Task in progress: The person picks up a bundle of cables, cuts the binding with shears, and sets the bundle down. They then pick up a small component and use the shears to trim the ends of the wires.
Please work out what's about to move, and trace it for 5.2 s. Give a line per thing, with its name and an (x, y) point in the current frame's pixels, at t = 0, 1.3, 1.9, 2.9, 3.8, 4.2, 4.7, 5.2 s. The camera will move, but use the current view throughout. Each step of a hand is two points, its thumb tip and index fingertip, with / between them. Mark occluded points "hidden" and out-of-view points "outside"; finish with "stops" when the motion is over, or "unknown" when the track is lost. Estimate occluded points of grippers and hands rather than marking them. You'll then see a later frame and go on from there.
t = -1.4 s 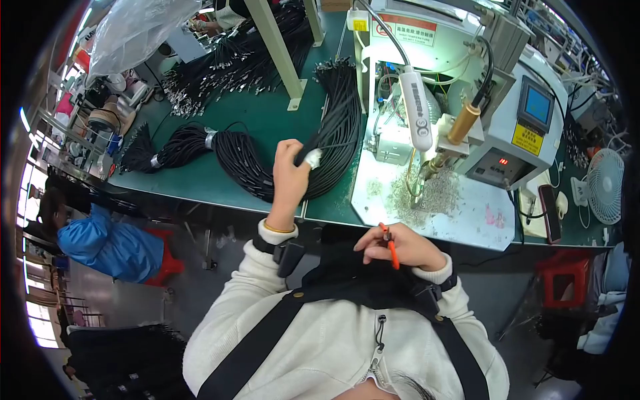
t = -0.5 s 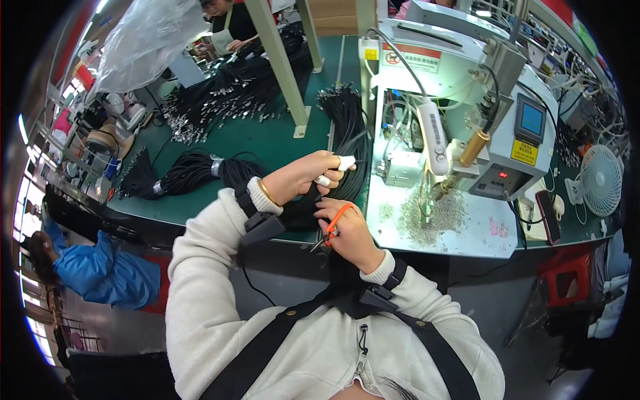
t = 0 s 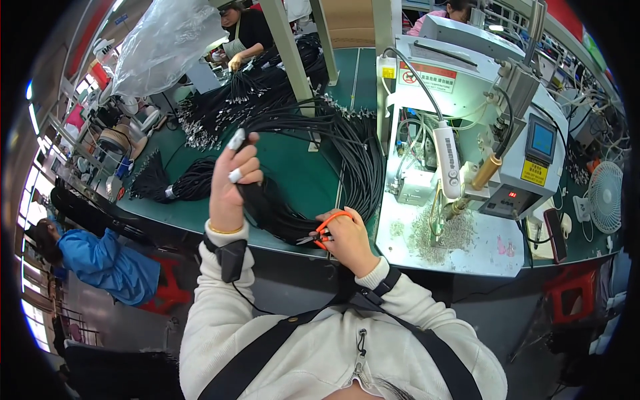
orange-handled shears: (323, 232) (329, 229) (331, 230) (328, 230) (328, 234) (330, 231) (338, 249) (320, 247)
bundle of black cables: (295, 225) (308, 234) (314, 235) (312, 233) (309, 236) (309, 232) (313, 231) (327, 230)
clear plastic bag: (165, 48) (190, 6) outside outside outside stops
left hand: (237, 139)/(252, 137) (173, 22)/(169, 29) outside outside (224, 34)/(222, 25) (287, 236)/(298, 215) (302, 243)/(317, 218) (367, 219)/(357, 207)
right hand: (323, 238)/(320, 221) (325, 240)/(321, 222) (325, 243)/(321, 225) (326, 243)/(320, 223) (327, 241)/(321, 222) (329, 240)/(323, 219) (337, 239)/(332, 216) (332, 232)/(332, 223)

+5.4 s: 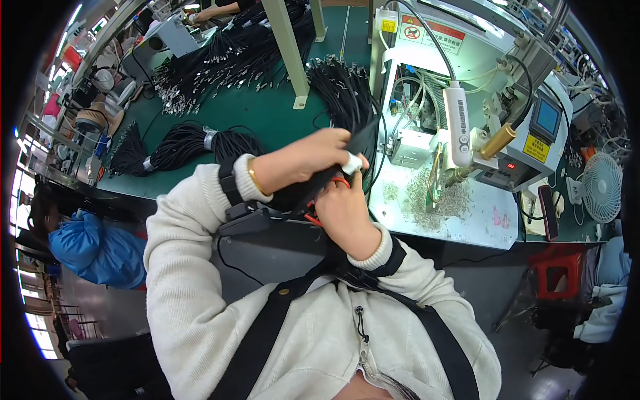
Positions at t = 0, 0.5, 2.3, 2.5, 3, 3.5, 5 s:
orange-handled shears: (318, 210) (316, 194) (274, 212) (283, 217) (308, 214) (307, 225) (316, 225)
bundle of black cables: (315, 186) (287, 190) (245, 188) (251, 189) (270, 174) (270, 179) (274, 193)
left hand: (358, 158)/(362, 153) (176, 96)/(203, 80) (187, 145)/(195, 133) (206, 152)/(210, 141) (293, 185)/(297, 174) (293, 200)/(292, 160) (301, 221)/(299, 166)
right hand: (326, 198)/(327, 188) (316, 201)/(313, 180) (265, 227)/(274, 210) (271, 232)/(278, 218) (288, 224)/(306, 218) (293, 241)/(313, 233) (298, 235)/(300, 223)

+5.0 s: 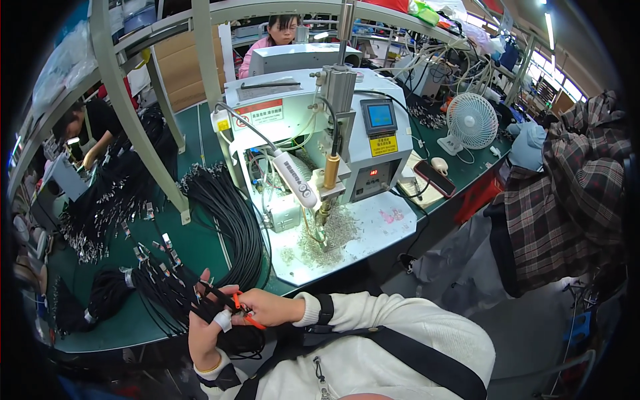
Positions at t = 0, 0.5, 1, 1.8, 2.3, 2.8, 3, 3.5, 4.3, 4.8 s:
orange-handled shears: (245, 311) (244, 312) (237, 314) (239, 309) (241, 300) (262, 295) (264, 294) (263, 288) (256, 281) (273, 291)
bundle of black cables: (200, 302) (200, 300) (192, 303) (188, 303) (203, 299) (241, 264) (244, 262) (244, 257) (207, 280) (200, 283)
left hand: (230, 313)/(206, 272) (188, 306)/(181, 287) (201, 305)/(205, 284) (206, 302)/(205, 291) (195, 288)/(193, 281) (211, 274)/(201, 274) (209, 288)/(192, 272) (214, 272)/(198, 270) (222, 267)/(219, 276) (216, 279)/(214, 269)
right hand: (236, 326)/(233, 316) (231, 321)/(238, 310) (230, 324)/(233, 314) (235, 317)/(228, 305) (239, 311)/(237, 302) (255, 303)/(267, 305) (256, 304)/(268, 308) (255, 300)/(254, 297) (254, 288)/(245, 277) (256, 289)/(249, 287)

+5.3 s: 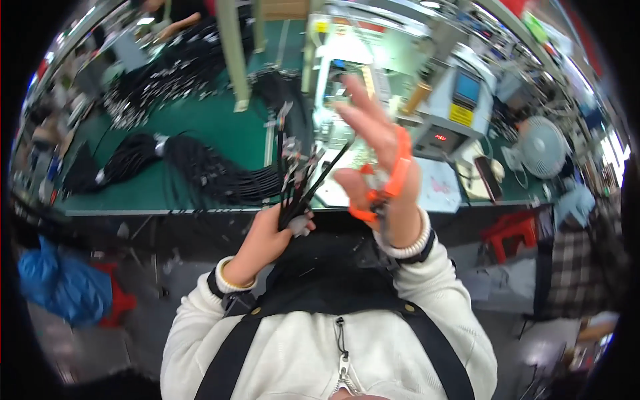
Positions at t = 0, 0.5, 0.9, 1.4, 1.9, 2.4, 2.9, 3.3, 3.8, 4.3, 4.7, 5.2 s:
orange-handled shears: (382, 190) (304, 245) (306, 243) (366, 241) (451, 228) (436, 227) (400, 239) (399, 233) (399, 229) (374, 233) (401, 229) (410, 219)
bundle of black cables: (285, 200) (244, 187) (244, 187) (261, 191) (283, 205) (285, 196) (263, 194) (247, 191) (260, 189) (251, 191) stops
left hand: (297, 225)/(307, 210) (299, 224)/(293, 199) (291, 233)/(290, 217) (351, 239)/(354, 228) (398, 252)/(403, 248) (384, 233)/(386, 226) (370, 242)/(375, 230) (361, 229)/(363, 219) (368, 216)/(366, 205) (365, 237)/(368, 221) (365, 237)/(367, 227) (368, 226)/(372, 219)
right hand: (330, 169)/(338, 117) (290, 248)/(272, 215) (300, 238)/(281, 212) (347, 250)/(335, 229) (436, 210)/(428, 210) (421, 213)/(420, 190) (380, 250)/(373, 215) (380, 232)/(375, 208) (373, 221)/(376, 214) (364, 231)/(369, 227) (378, 223)/(388, 220) (399, 206)/(395, 201)

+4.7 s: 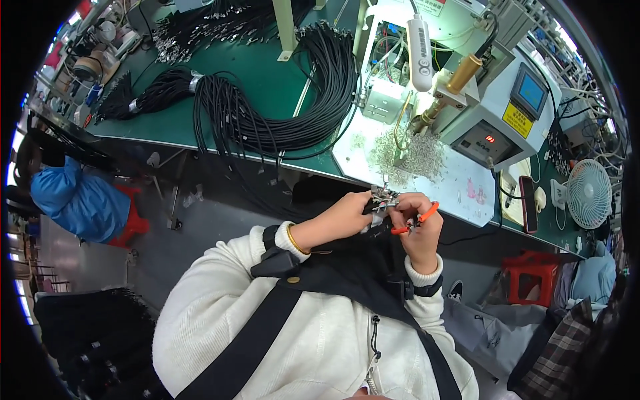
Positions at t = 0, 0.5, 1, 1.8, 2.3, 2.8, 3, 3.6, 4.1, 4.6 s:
orange-handled shears: (415, 222) (429, 214) (442, 232) (445, 233) (492, 233) (490, 232) (497, 224) (500, 212) (500, 230) (437, 221)
bundle of black cables: (260, 135) (261, 133) (269, 140) (271, 136) (267, 133) (257, 129) (266, 131) (273, 137) (259, 137) (279, 145)
left hand: (376, 218)/(382, 208) (381, 206)/(388, 201) (410, 234)/(414, 229) (376, 201)/(378, 194) (329, 158)/(327, 150) (328, 164)/(326, 151) (337, 158)/(335, 143) (342, 158)/(343, 145) (342, 159)/(343, 143) (407, 217)/(409, 209)
right hand: (392, 206)/(403, 207) (420, 195)/(418, 189) (426, 218)/(428, 212) (452, 224)/(447, 224) (504, 230)/(504, 224) (499, 226)/(498, 224) (504, 214)/(504, 215) (505, 200)/(502, 201) (509, 219)/(504, 218) (424, 206)/(420, 202)

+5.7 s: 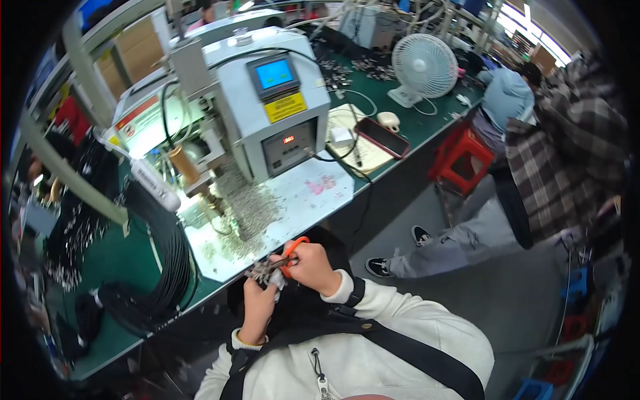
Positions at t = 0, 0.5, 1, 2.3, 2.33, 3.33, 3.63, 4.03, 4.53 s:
orange-handled shears: (288, 259) (292, 282) (292, 277) (281, 271) (281, 270) (282, 258) (285, 262) (288, 250) (288, 259)
left hand: (279, 281)/(281, 270) (260, 282)/(259, 276) (265, 280)/(259, 272) (261, 276)/(255, 271) (262, 276)/(256, 272) (263, 272)/(257, 269) (263, 277)/(254, 269) (258, 271)/(254, 262) (265, 272)/(258, 264)
right hand: (277, 260)/(287, 258) (277, 279)/(270, 274) (281, 276)/(272, 271) (276, 274)/(275, 266) (276, 273)/(276, 266) (269, 263)/(269, 264) (268, 261)/(267, 265) (266, 251)/(262, 256) (269, 257)/(269, 257)

